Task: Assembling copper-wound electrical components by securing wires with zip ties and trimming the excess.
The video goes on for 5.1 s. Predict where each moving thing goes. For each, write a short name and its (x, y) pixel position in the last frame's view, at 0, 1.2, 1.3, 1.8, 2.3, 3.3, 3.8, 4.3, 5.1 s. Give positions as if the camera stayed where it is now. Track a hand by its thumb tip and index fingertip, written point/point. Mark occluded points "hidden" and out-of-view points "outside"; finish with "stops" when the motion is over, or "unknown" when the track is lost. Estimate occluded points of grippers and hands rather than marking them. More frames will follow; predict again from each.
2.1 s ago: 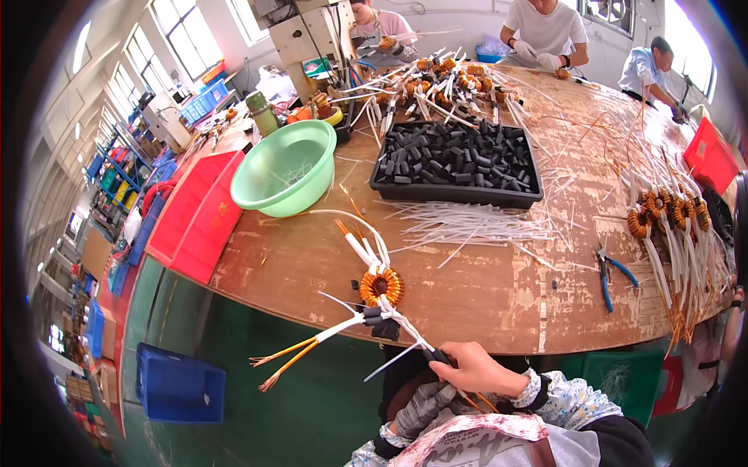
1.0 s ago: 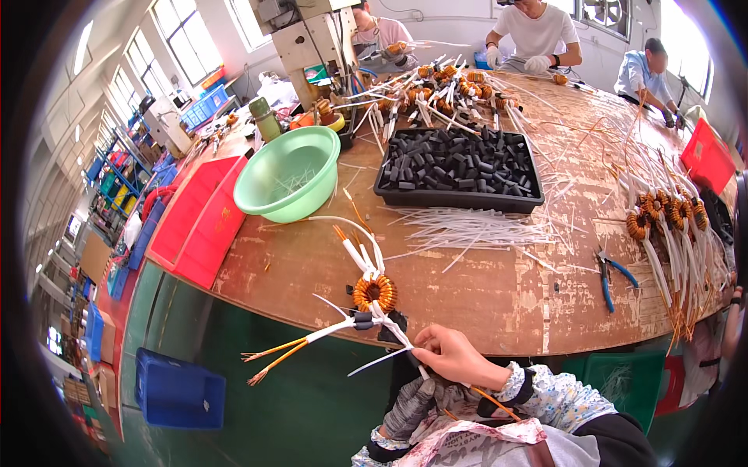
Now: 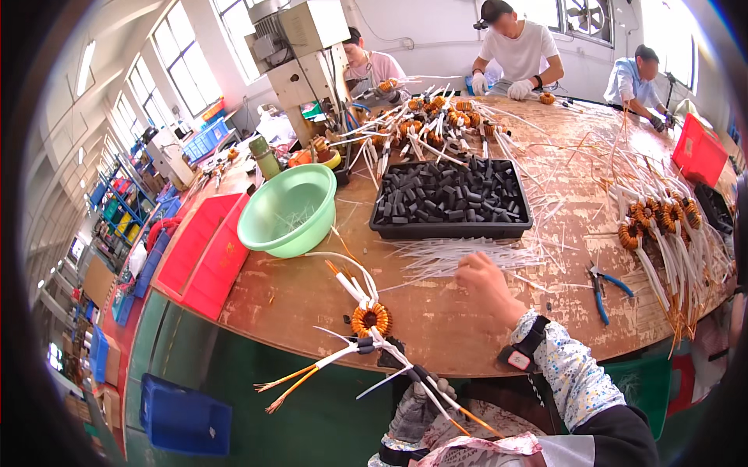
copper-wound toroidal coil with white-sleeved leads: (370, 321) (382, 313) (381, 315) (381, 315) (381, 315) (374, 319) (380, 312) (384, 312) (378, 313)
blue-handled cutting pliers: (601, 281) (601, 281) (601, 281) (601, 281) (601, 281) (601, 281) (601, 281) (598, 283) (432, 341)
left hand: (419, 383)/(433, 373) (416, 384)/(427, 382) (417, 384)/(427, 383) (418, 382)/(427, 382) (420, 384)/(430, 385) (398, 387)/(411, 395) (405, 385)/(410, 391) (460, 415)/(457, 410) (402, 372)/(404, 371)
right hand: (466, 280)/(459, 274) (437, 373)/(447, 372) (438, 373)/(446, 371) (435, 374)/(444, 375) (434, 375)/(442, 374) (444, 383)/(446, 397) (485, 350)/(488, 346) (594, 298)/(609, 283) (461, 331)/(436, 323)

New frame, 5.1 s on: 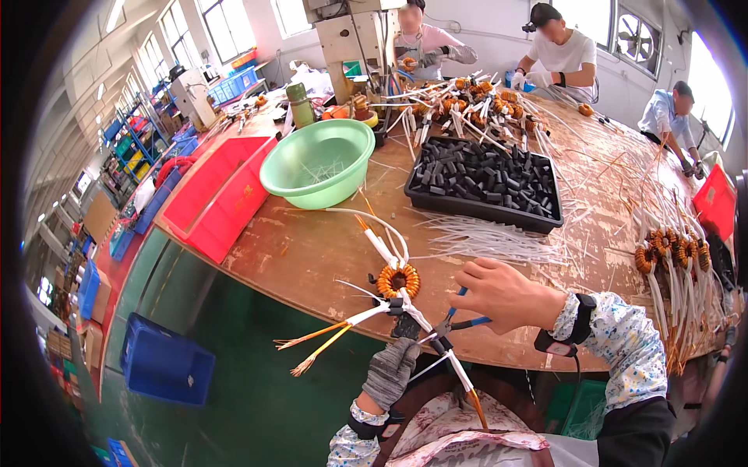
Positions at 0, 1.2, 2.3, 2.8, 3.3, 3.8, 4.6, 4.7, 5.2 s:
copper-wound toroidal coil with white-sleeved leads: (399, 283) (397, 282) (413, 279) stops
blue-handled cutting pliers: (456, 320) (468, 343) (451, 322) (453, 331) (433, 299) (441, 295) (440, 290) stops
left hand: (413, 349)/(414, 348) (437, 370)/(439, 376) (421, 339)/(423, 334) (409, 336)/(407, 333) (398, 311)/(401, 315) (407, 302)/(411, 308) (416, 297)/(420, 302) stops
right hand: (484, 315)/(463, 302) (499, 330)/(488, 322) (480, 318)/(465, 299) (489, 320)/(481, 308) (469, 292)/(457, 279) (477, 293)/(467, 285) (464, 292)/(456, 278) (464, 294)/(455, 280) (466, 281)/(456, 266)

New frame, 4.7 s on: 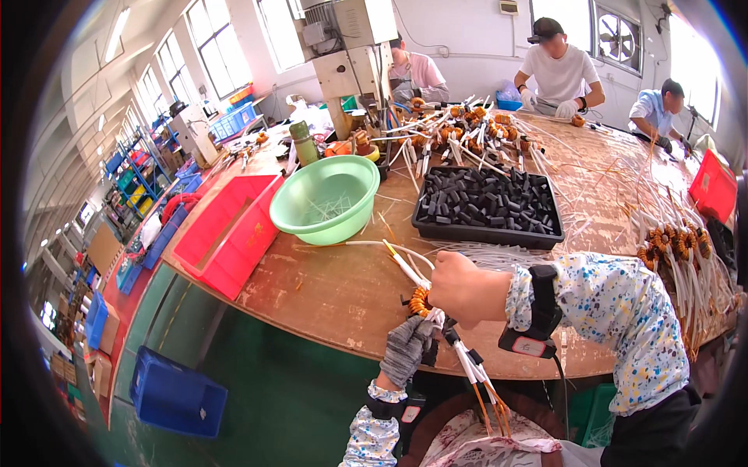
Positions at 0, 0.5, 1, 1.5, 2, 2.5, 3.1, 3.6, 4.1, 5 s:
copper-wound toroidal coil with white-sleeved leads: (423, 304) (428, 303) (421, 302) (428, 301) (420, 307) (421, 304) (420, 303) (419, 318) (347, 335) (343, 261)
blue-handled cutting pliers: (454, 313) (454, 311) (445, 319) (483, 319) (540, 320) (546, 321) stops
left hand: (430, 323)/(434, 328) (426, 323)/(432, 325) (424, 323)/(429, 330) (424, 336)/(427, 346) (314, 205)/(305, 202) (431, 344)/(416, 312) (329, 381)/(326, 370) (423, 368)/(440, 350) (409, 400)/(391, 366) (333, 281)/(332, 275)
right hand: (476, 316)/(467, 303) (476, 304)/(466, 291) (466, 309)/(458, 297) (506, 320)/(496, 308) (542, 336)/(561, 307) (487, 384)/(493, 368) (466, 409)/(484, 378) (479, 422)/(474, 400) (464, 442)/(452, 425) (497, 405)/(492, 394)

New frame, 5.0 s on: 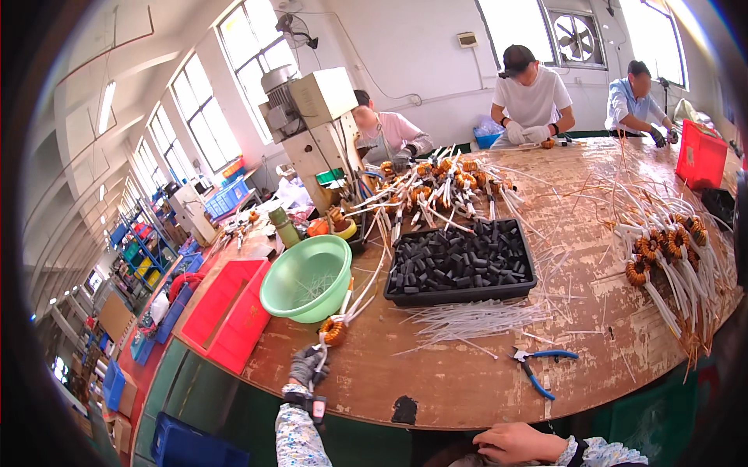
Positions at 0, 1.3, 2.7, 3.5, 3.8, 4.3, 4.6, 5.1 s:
copper-wound toroidal coil with white-sleeved leads: hidden hidden (485, 428) (465, 437) (476, 425) (464, 435) (493, 451) (512, 438)
left hand: (323, 353)/(322, 348) (455, 376)/(457, 362) (419, 393)/(436, 352) (406, 398)/(434, 400) (384, 385)/(406, 376) (457, 409)/(465, 413) (380, 381)/(396, 382) (329, 377)/(342, 362)
right hand: (482, 451)/(476, 441) (667, 278)/(670, 266) (490, 451)/(493, 443) (466, 439)/(455, 449) (473, 429)/(465, 431) outside/(489, 446) outside/(484, 450) (507, 453)/(506, 429)

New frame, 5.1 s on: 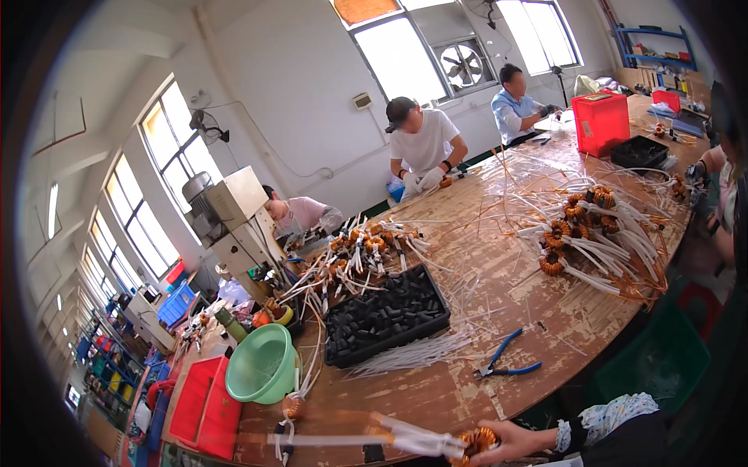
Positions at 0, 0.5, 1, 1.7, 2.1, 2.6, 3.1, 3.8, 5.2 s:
copper-wound toroidal coil with white-sleeved leads: (473, 446) (406, 453) (387, 446) (346, 391) stops
left hand: (293, 434)/(302, 422) (377, 436)/(379, 417) (340, 415)/(347, 407) (379, 410)/(370, 387) (368, 410)/(370, 389) (369, 405)/(363, 380) (373, 400)/(361, 377) (417, 449)/(427, 445) (421, 441)/(433, 442)
right hand: (473, 459)/(466, 440) outside/(425, 443) (468, 464)/outside (393, 445)/(394, 452) (411, 451)/(424, 448) (436, 433)/(440, 442) (489, 453)/(497, 457) (441, 438)/(443, 432) (398, 327)/(390, 323)

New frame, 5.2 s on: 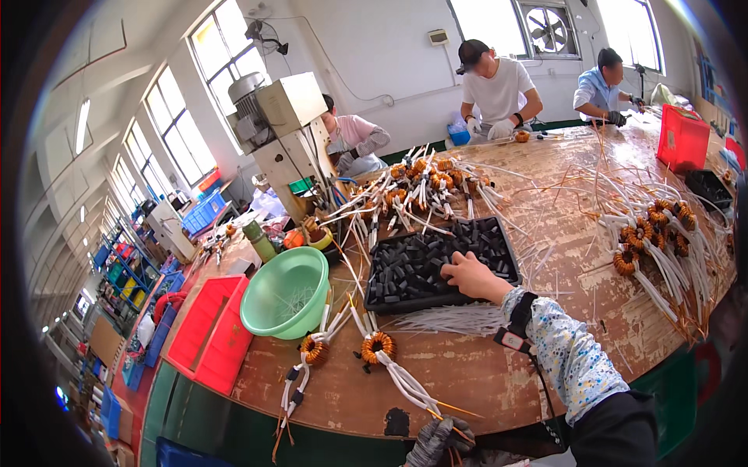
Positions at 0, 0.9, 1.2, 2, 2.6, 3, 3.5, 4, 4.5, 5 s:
short black sleeve tubes: hidden (482, 250) (506, 350) (505, 422) (498, 425) (489, 428) (488, 427) (488, 428) (484, 426) (475, 427)
left hand: (449, 421)/(459, 423) (468, 407)/(481, 400) (469, 415)/(475, 407) (476, 414)/(479, 405) (466, 412)/(477, 406) (464, 413)/(473, 402) (465, 415)/(476, 410) (465, 416)/(475, 410) (440, 410)/(455, 405) (449, 410)/(463, 401)
right hand: (453, 281)/(446, 275) (480, 246)/(478, 244) (506, 335)/(501, 350) (504, 429)/(505, 418) (497, 426)/(497, 419) (489, 431)/(489, 425) (487, 431)/(491, 422) (491, 431)/(492, 424) (485, 429)/(486, 420) (473, 416)/(470, 435)

